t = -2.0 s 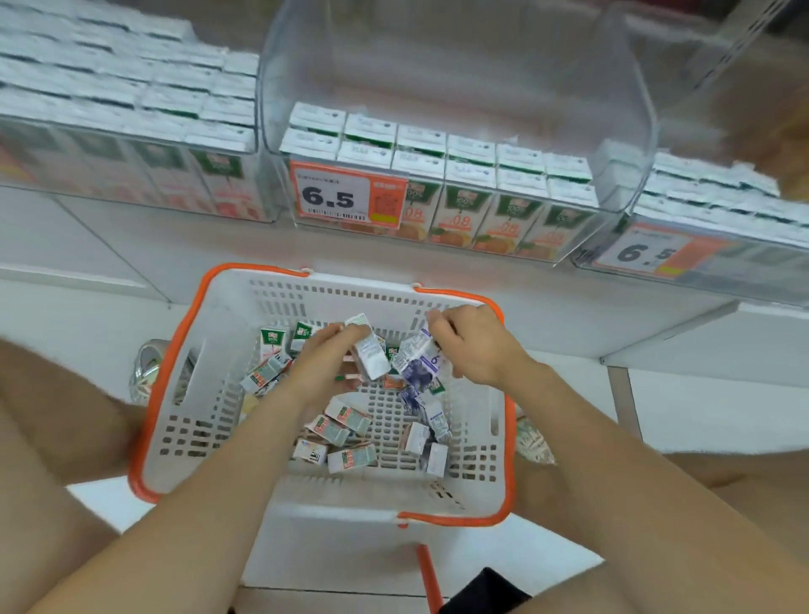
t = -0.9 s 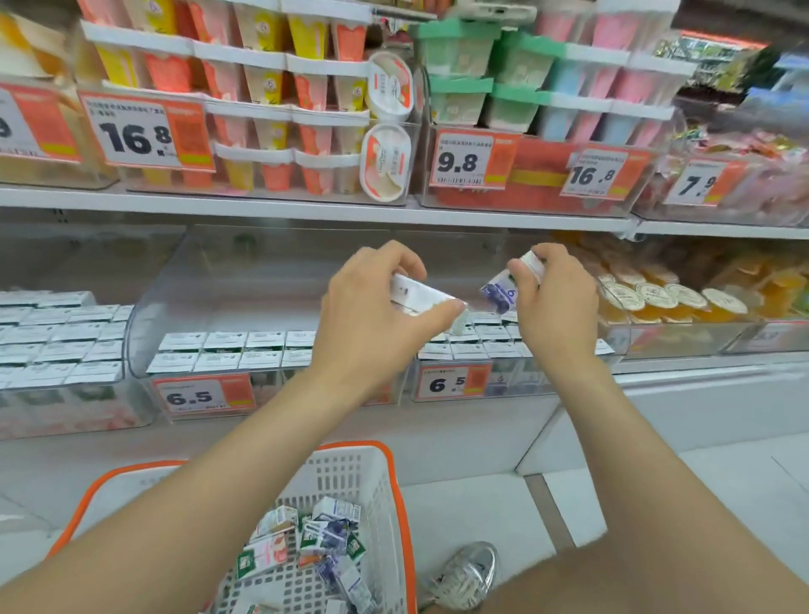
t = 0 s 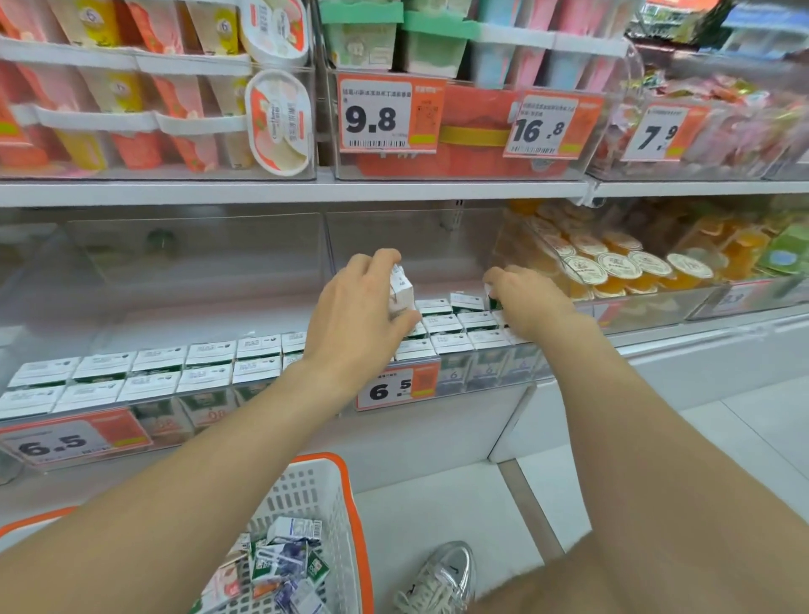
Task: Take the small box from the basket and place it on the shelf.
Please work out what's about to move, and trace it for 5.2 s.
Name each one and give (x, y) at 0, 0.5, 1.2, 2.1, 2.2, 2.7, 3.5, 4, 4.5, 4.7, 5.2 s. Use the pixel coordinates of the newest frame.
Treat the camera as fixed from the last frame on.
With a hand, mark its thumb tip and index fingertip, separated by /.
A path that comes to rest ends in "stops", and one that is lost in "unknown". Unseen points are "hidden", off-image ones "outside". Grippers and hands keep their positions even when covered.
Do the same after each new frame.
pink peach juice carton: (401, 290) (396, 298) (366, 276) outside outside outside outside stops
orange juice carton: hidden hidden hidden hidden hidden hidden hidden hidden outside outside (47, 583)
left hand: (414, 309)/(397, 255) (410, 321)/(382, 251) (378, 309)/(351, 262) outside outside outside outside outside outside outside/(87, 605) (21, 593)/(30, 575)
right hand: (524, 302)/(496, 282) (465, 291)/(463, 300) (359, 252)/(371, 280) outside outside outside (164, 584)/(143, 603) (171, 595)/(127, 568) (159, 585)/(123, 578) (177, 574)/(122, 566) (84, 532)/(116, 536)

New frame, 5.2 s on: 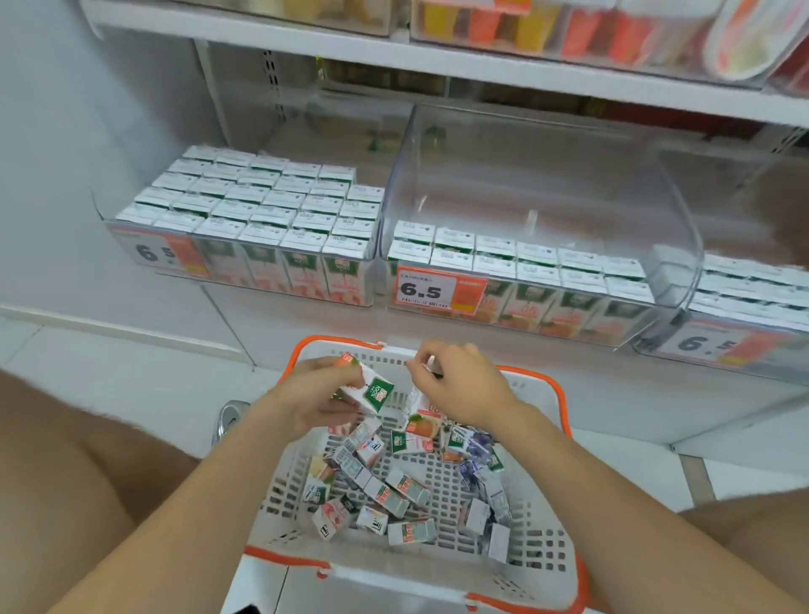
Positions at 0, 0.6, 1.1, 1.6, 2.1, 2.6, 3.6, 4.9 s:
orange juice carton: (364, 385) (435, 328) (447, 177) (424, 214) (432, 214) (423, 212) stops
orange juice carton: (423, 403) (527, 253) (506, 194) (473, 204) (451, 219) (458, 221) stops
orange juice carton: hidden hidden hidden hidden hidden (421, 484) hidden (460, 339)
purple grape juice carton: hidden hidden hidden hidden hidden hidden (462, 434) (536, 326)
left hand: (364, 385)/(359, 375) (427, 328)/(453, 311) (466, 172)/(471, 141) (409, 204)/(431, 193) (409, 212)/(419, 216) (412, 436)/(433, 428) (430, 504)/(418, 472) (456, 344)/(460, 316)
right hand: (409, 361)/(421, 373) (533, 225)/(544, 222) (496, 154)/(520, 144) (455, 194)/(469, 185) (480, 195)/(475, 187) (514, 424)/(528, 435) (487, 465)/(450, 440) (534, 315)/(515, 277)

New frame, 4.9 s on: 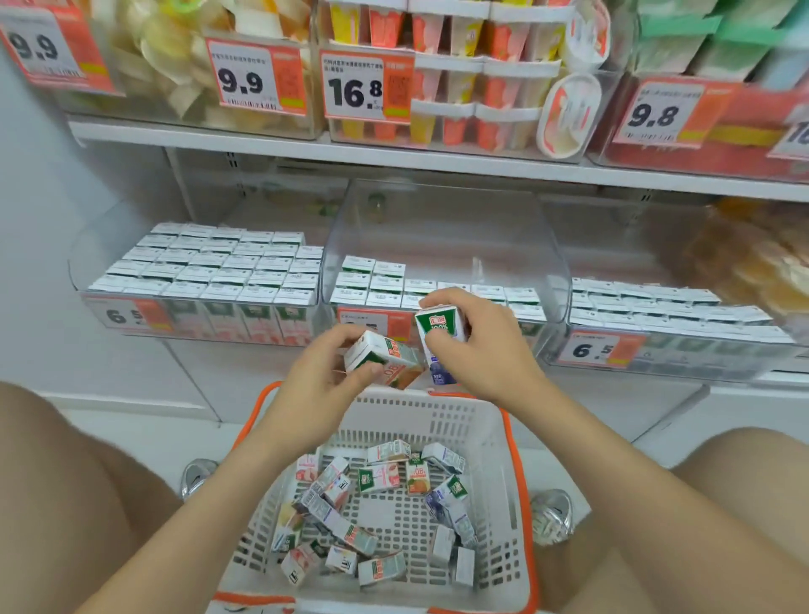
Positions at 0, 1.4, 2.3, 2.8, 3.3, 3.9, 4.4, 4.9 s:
orange juice carton: (383, 360) (421, 272) stops
purple grape juice carton: (441, 343) (461, 248) (671, 238) (736, 287) hidden hidden hidden hidden
orange juice carton: (382, 568) (382, 568) (382, 568) (382, 568) (382, 568) (382, 568) (382, 568) (388, 521)
purple grape juice carton: (460, 522) (460, 522) (460, 522) (460, 522) (460, 522) (460, 522) (460, 522) (453, 493)
left hand: (381, 364)/(383, 342) (421, 271)/(403, 266) (613, 293)/(609, 257) (693, 333)/(669, 296) (678, 329)/(648, 307) (468, 438)/(463, 443) (411, 532)/(413, 528) (384, 567)/(388, 547)
right hand: (438, 335)/(422, 307) (469, 248)/(463, 215) (686, 258)/(696, 220) (775, 299)/(747, 266) (735, 312)/(729, 304) (515, 439)/(527, 448) (479, 488)/(474, 496) (458, 505)/(457, 512)

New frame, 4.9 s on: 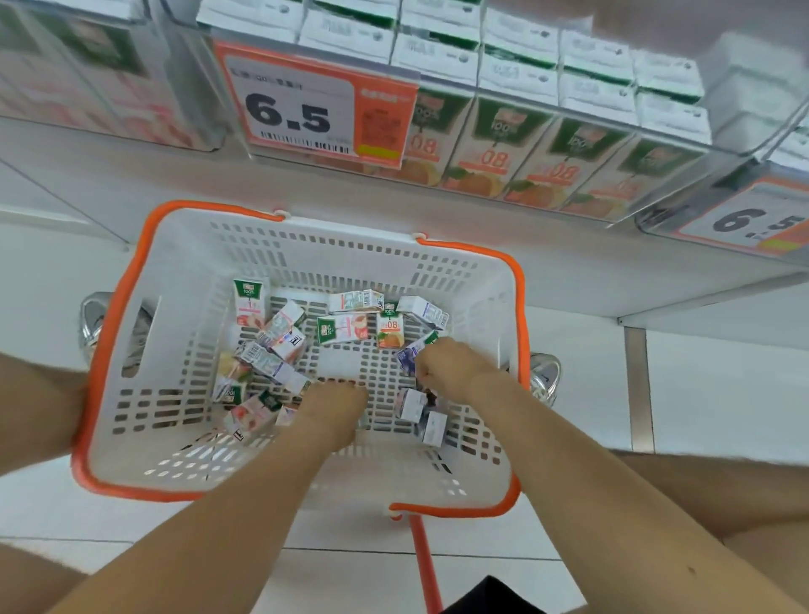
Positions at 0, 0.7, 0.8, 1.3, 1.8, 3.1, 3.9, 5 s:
orange juice carton: (354, 396) (365, 328) (368, 325) (429, 78) outside outside stops
purple grape juice carton: (439, 371) (432, 332) (436, 337) (599, 182) outside outside outside outside
left hand: (345, 426)/(350, 405) (358, 342)/(368, 306) (353, 344)/(357, 298) (447, 86)/outside outside outside (701, 130)/(722, 109) (298, 421)/(298, 403)
right hand: (437, 376)/(433, 381) (442, 324)/(427, 321) (443, 315)/(428, 327) (578, 121)/(635, 109) outside outside (793, 156)/(752, 194) (418, 401)/(402, 391)

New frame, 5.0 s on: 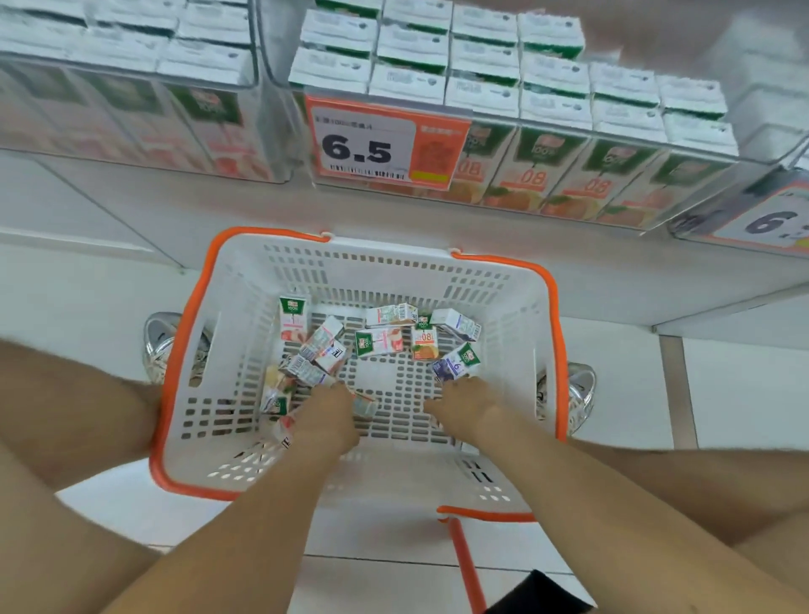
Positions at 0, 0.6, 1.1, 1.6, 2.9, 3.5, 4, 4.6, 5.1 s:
orange juice carton: hidden (375, 389) (416, 368) (491, 43) outside (649, 37) (620, 22) stops
pink peach juice carton: hidden (435, 366) (497, 337) outside outside outside outside outside hidden
left hand: (341, 430)/(340, 413) (361, 408)/(376, 373) (410, 351)/(410, 292) outside/(434, 72) outside (616, 11)/(602, 40) (613, 91)/(541, 8) outside outside
right hand: (455, 410)/(439, 401) (446, 395)/(438, 371) (510, 315)/(493, 268) outside outside outside outside outside outside

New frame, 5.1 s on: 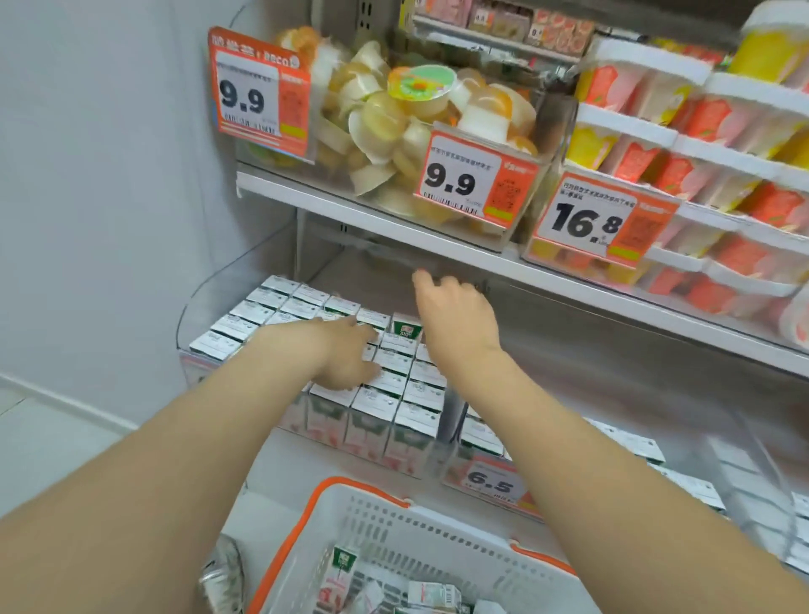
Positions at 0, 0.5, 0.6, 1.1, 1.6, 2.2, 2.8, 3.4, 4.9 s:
white and green juice carton: outside outside outside outside outside outside outside outside (604, 543)
purple grape juice carton: outside outside outside outside outside hidden hidden outside (645, 483)
left hand: (377, 366)/(375, 326) (377, 377)/(371, 339) (377, 381)/(370, 342) (373, 383)/(376, 333) (379, 368)/(377, 334) (388, 602)/(391, 604) outside/(381, 603) outside/(377, 606) (649, 535)/(604, 496)
right hand: (445, 320)/(426, 274) (446, 329)/(432, 307) (450, 334)/(432, 308) (411, 319)/(405, 311) (414, 308)/(410, 308) outside outside/(478, 602) outside/(502, 608) (679, 463)/(666, 485)

